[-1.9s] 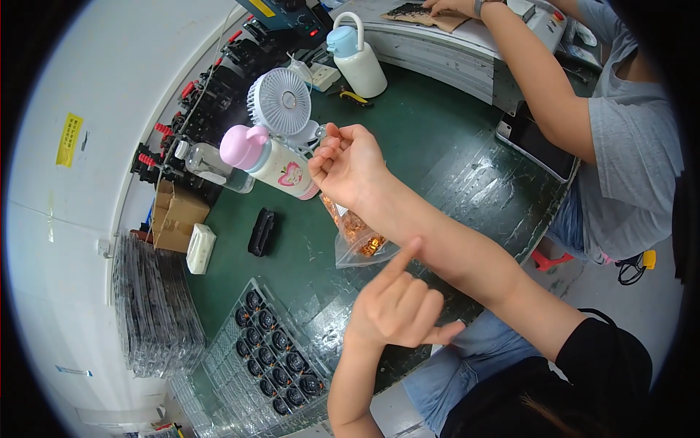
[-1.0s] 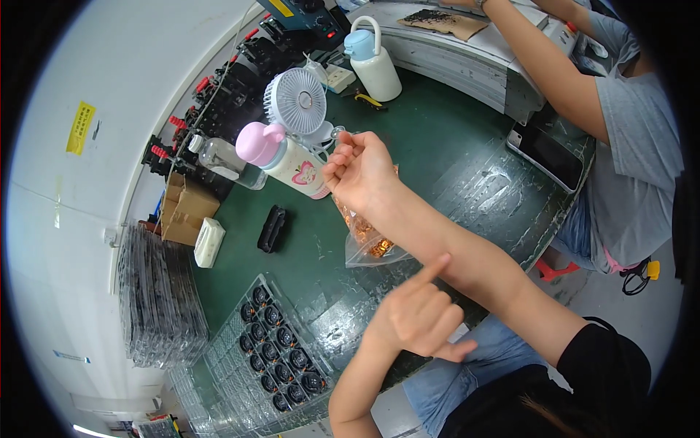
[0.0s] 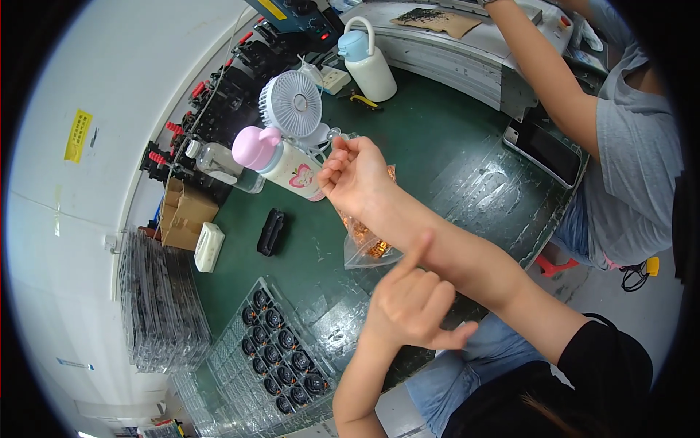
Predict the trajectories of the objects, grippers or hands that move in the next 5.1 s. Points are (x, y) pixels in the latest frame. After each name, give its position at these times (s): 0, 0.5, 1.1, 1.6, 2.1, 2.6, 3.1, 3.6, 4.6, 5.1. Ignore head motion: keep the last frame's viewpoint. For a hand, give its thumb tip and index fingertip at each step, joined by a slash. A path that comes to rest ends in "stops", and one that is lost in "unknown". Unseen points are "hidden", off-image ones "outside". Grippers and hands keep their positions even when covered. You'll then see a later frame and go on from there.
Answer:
round black watch case: hidden hidden (489, 178) (482, 191) (322, 276) (306, 286) (326, 282) (322, 295) (323, 297) (318, 299)
left hand: (478, 314)/(431, 302) (483, 320)/(435, 308) (527, 392)/(502, 377) (337, 305)/(356, 300) (354, 269)/(354, 271) (312, 273)/(312, 271) (330, 270)/(335, 264) (325, 274)/(331, 262) (338, 276)/(337, 264) (336, 276)/(333, 265)
right hand: (344, 143)/(338, 141) (340, 141)/(329, 147) (340, 144)/(316, 173) (488, 207)/(488, 196) (375, 276)/(363, 268) (376, 252)/(374, 247) (389, 235)/(386, 229) (362, 278)/(356, 272) (361, 286)/(354, 280) (363, 289)/(356, 281)

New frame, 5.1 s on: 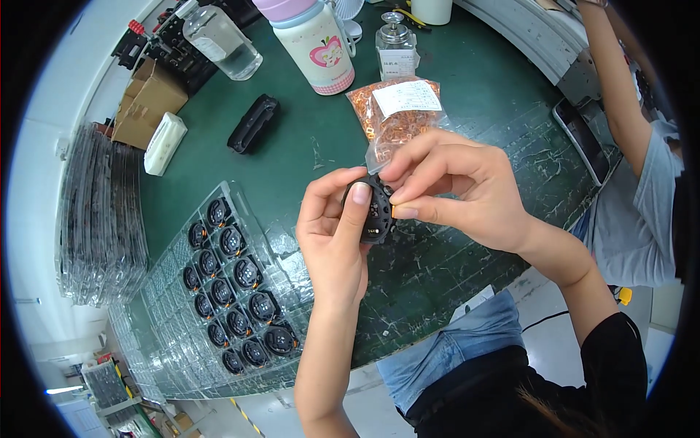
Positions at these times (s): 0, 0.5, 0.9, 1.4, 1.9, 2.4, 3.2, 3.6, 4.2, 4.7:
round black watch case: (370, 209) (362, 215) (361, 218) (360, 216) (374, 210) (360, 212) hidden hidden (307, 218) (307, 218)
round black watch case: hidden (533, 152) (533, 152) (533, 152) (533, 152) (547, 158) (353, 187) (347, 184) (364, 209) (372, 211)
small orange button piece: hidden hidden hidden hidden hidden hidden hidden hidden (395, 191) (394, 215)
left hand: (360, 187)/(355, 170) (360, 192)/(349, 173) (360, 198)/(344, 178) (357, 198)/(341, 178) (365, 192)/(354, 171) (344, 194)/(340, 188) (342, 184)/(321, 171) (335, 180)/(322, 163) (339, 180)/(352, 176) (349, 186)/(365, 176)
right hand: (406, 213)/(401, 198) (406, 222)/(406, 205) (405, 224)/(415, 204) (405, 218)/(412, 203) (409, 221)/(416, 193) (516, 171)/(521, 158) (405, 214)/(415, 203) (405, 168)/(408, 159) (411, 189)/(407, 176) (412, 215)/(406, 204)

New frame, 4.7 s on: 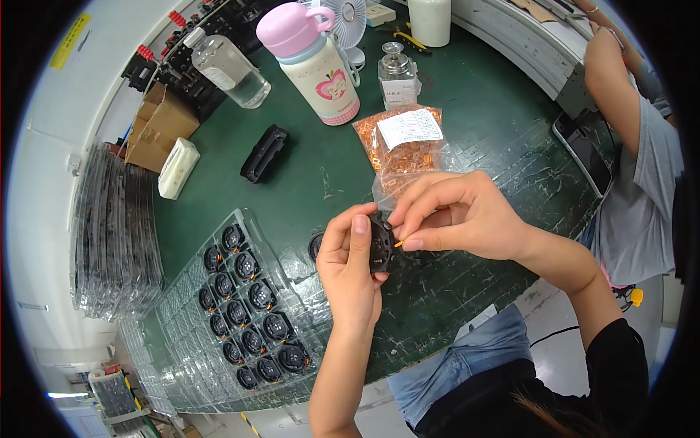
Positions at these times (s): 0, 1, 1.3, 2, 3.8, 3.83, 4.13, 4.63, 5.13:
round black watch case: (320, 247) (320, 247) (320, 247) (320, 247) (331, 245) (329, 245) (184, 268) (202, 270) (202, 270)
round black watch case: (377, 244) (376, 252) (373, 255) (375, 256) hidden hidden hidden (174, 286) (178, 289)
small orange button piece: (399, 244) (403, 247) (404, 253) (401, 260) hidden hidden hidden hidden hidden
left hand: (358, 217)/(372, 207) (367, 221)/(375, 211) (370, 226)/(375, 215) (375, 227)/(380, 219) (340, 256)/(312, 238) (338, 256)/(311, 237) (193, 280)/(173, 257) (191, 294)/(173, 270) (195, 278)/(187, 270)
right hand: (415, 244)/(410, 234) (414, 251)/(417, 237) (414, 255)/(425, 229) (407, 262)/(409, 214) (415, 218)/(419, 204) stops

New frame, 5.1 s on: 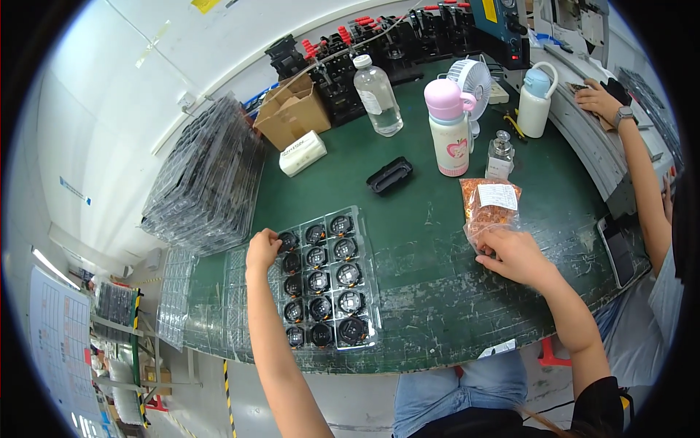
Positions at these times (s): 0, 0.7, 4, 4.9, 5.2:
left hand: (279, 245)/(274, 236) (307, 236)/(310, 221) unknown
right hand: (483, 259)/(487, 248) (479, 261)/(484, 248) (459, 261)/(464, 246) (454, 262)/(460, 242) (456, 260)/(461, 241)

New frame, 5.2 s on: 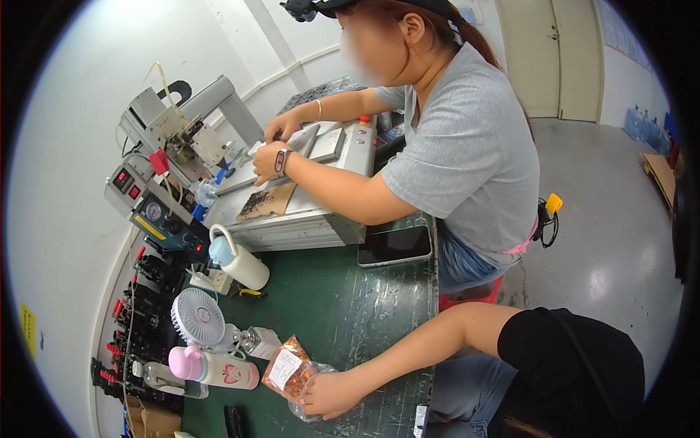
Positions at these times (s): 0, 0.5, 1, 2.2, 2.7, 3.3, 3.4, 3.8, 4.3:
round black watch case: hidden hidden hidden (350, 345) (390, 312) (264, 426) outside outside (291, 437)
right hand: (330, 417)/(314, 407) (331, 417)/(315, 407) (330, 417)/(315, 406) (321, 407)/(312, 400) (322, 403)/(312, 400) (310, 409)/(306, 408) (307, 412)/(306, 411) (312, 418)/(302, 411) (311, 421)/(303, 420)

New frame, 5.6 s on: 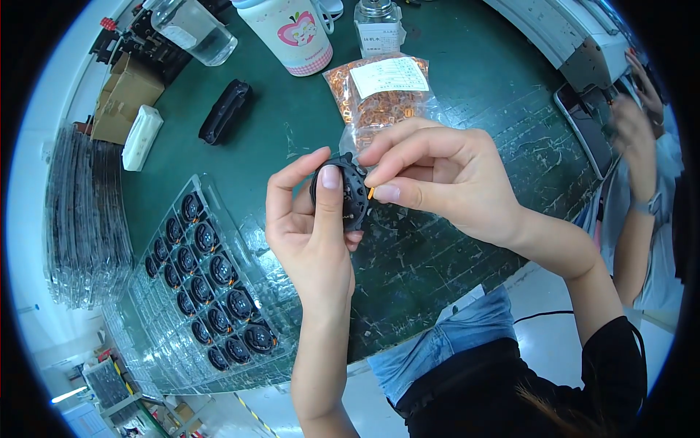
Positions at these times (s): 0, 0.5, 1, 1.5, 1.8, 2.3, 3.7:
round black watch case: (342, 194) (337, 200) (347, 203) (374, 205) (380, 179) (381, 186) (139, 282)
small orange button piece: (371, 193) (373, 198) (381, 208) (358, 190) (358, 158) (371, 160) hidden
left hand: (329, 169)/(322, 155) (329, 175)/(317, 161) (337, 177)/(327, 164) (348, 183)/(373, 167) (359, 185)/(336, 148) (372, 188)/(357, 164) (160, 280)/(160, 267)
right hand: (389, 198)/(375, 178) (388, 206)/(387, 187) (390, 214)/(380, 160) (387, 212)/(371, 175) (385, 187)/(368, 143) (394, 187)/(377, 155) (401, 152)/(401, 138)

